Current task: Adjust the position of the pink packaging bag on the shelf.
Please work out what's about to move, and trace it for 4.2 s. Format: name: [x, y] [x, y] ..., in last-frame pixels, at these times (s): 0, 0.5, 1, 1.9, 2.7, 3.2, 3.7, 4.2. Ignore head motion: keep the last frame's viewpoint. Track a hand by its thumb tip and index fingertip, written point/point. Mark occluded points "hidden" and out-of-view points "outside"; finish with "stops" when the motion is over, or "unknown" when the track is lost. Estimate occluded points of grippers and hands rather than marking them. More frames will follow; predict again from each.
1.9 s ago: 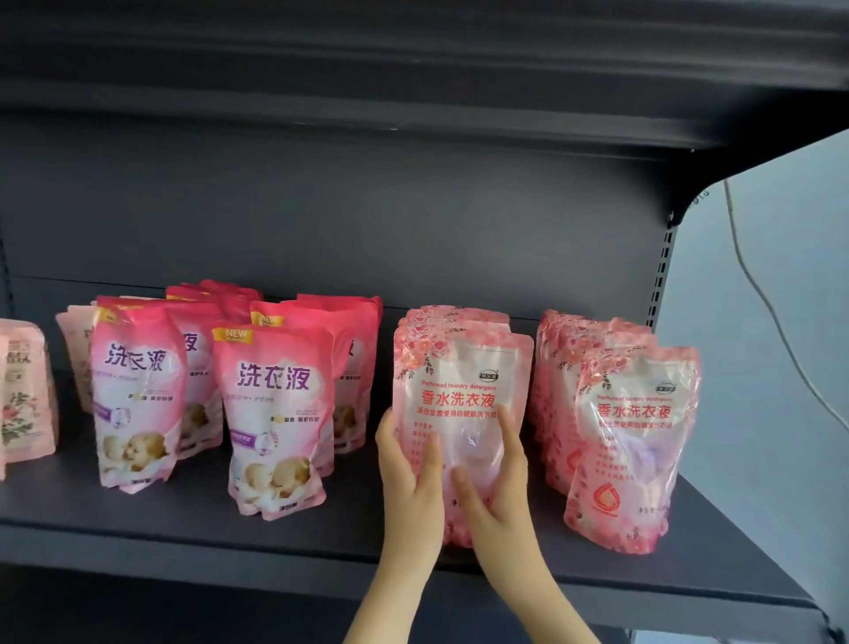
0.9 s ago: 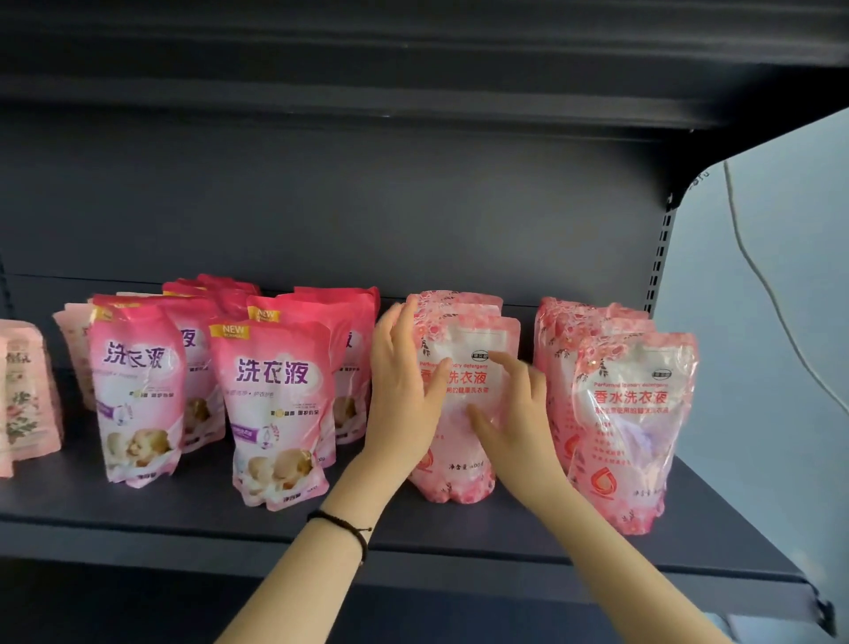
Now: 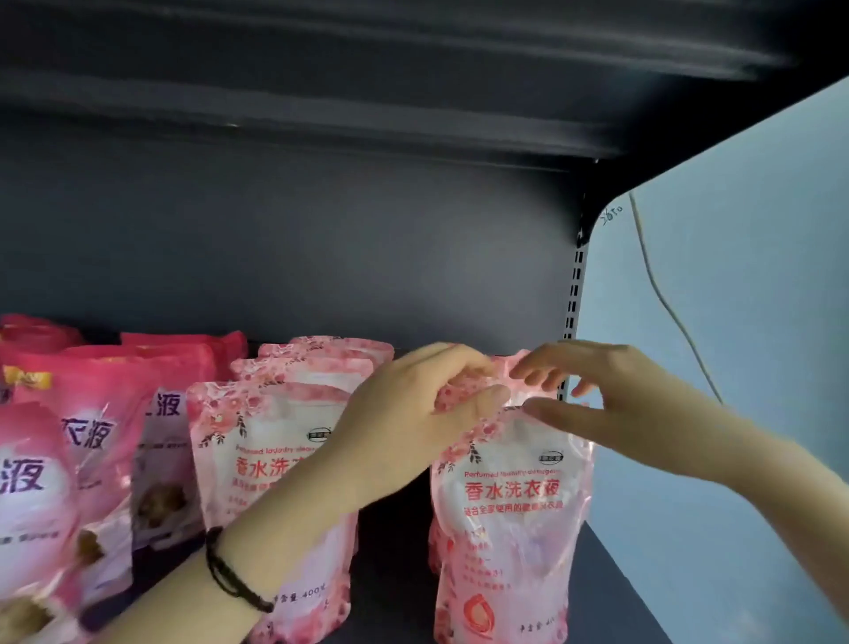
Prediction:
pink floral perfumed detergent pouch: [272, 502] [272, 502] [272, 502] [272, 502] [272, 502] [272, 502] [275, 510] [252, 533]
pink floral perfumed detergent pouch: [511, 523] [516, 528] [513, 529] [508, 514] [502, 517] [502, 538] stops
left hand: [509, 391]/[503, 372] [526, 556]/[443, 451] [521, 558]/[467, 466] [505, 611]/[473, 477] [502, 597]/[471, 481] [376, 519]/[373, 502] [225, 389]/[220, 396] [209, 402]/[218, 406]
right hand: [526, 406]/[509, 385] [521, 631]/[581, 481] outside/[551, 498] outside/[541, 479] [504, 642]/[537, 494] [526, 517]/[530, 499] [316, 386]/[344, 389] [294, 394]/[338, 405]

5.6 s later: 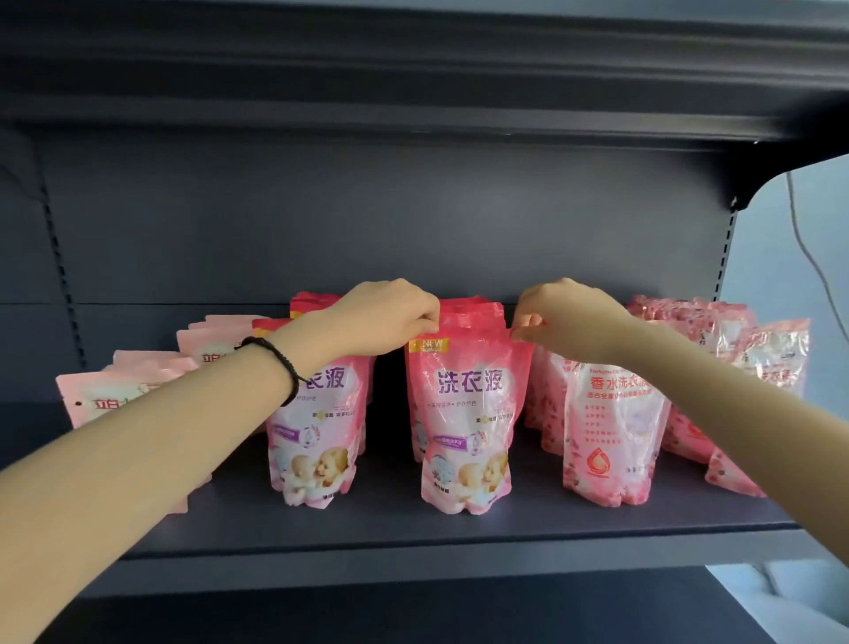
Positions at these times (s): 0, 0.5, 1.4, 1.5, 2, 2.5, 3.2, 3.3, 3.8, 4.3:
small peach pouch with lady illustration: [126, 425] [126, 425] [30, 448] [37, 449] [94, 447] [160, 417] [171, 423] stops
left hand: [436, 321]/[427, 331] [318, 320]/[322, 316] [85, 384]/[83, 380] [85, 385]/[92, 393] [85, 422]/[111, 403] [157, 399]/[170, 388] [153, 316]/[163, 316] [174, 324]/[183, 323] [204, 330]/[203, 336] [178, 328]/[187, 336]
right hand: [512, 329]/[517, 338] [442, 335]/[442, 330] [158, 374]/[164, 369] [166, 375]/[163, 376] [132, 445]/[184, 403] [190, 418]/[216, 391] [202, 292]/[198, 298] [225, 307]/[225, 312] [248, 335]/[254, 332] [223, 333]/[231, 333]

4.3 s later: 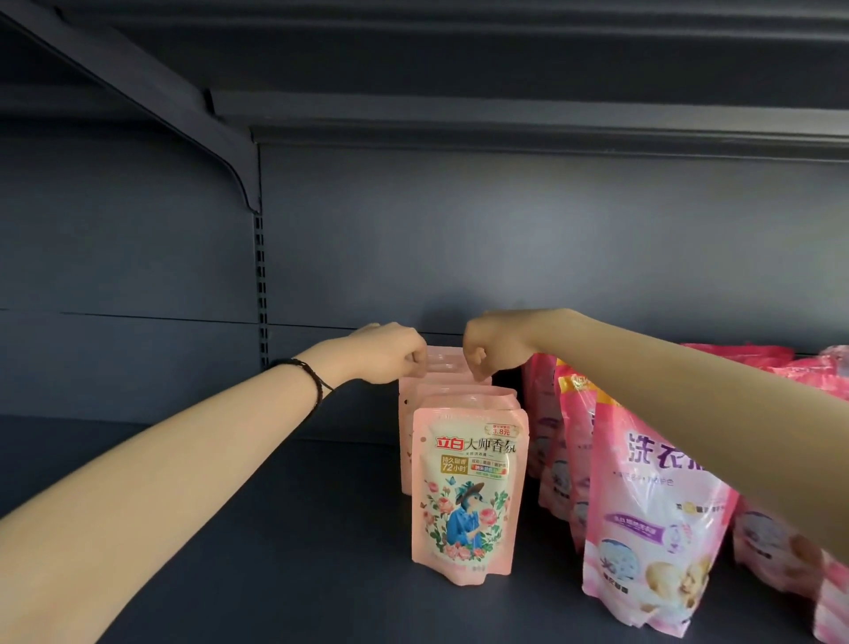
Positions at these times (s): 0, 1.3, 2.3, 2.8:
small peach pouch with lady illustration: [467, 493] [448, 502] [447, 500] [445, 496]
left hand: [421, 363]/[424, 372] [386, 425]/[430, 448] [397, 497]/[405, 496] [393, 506]/[404, 500]
right hand: [474, 372]/[474, 371] [500, 386]/[487, 384] [501, 510]/[486, 509] [494, 534]/[487, 543]

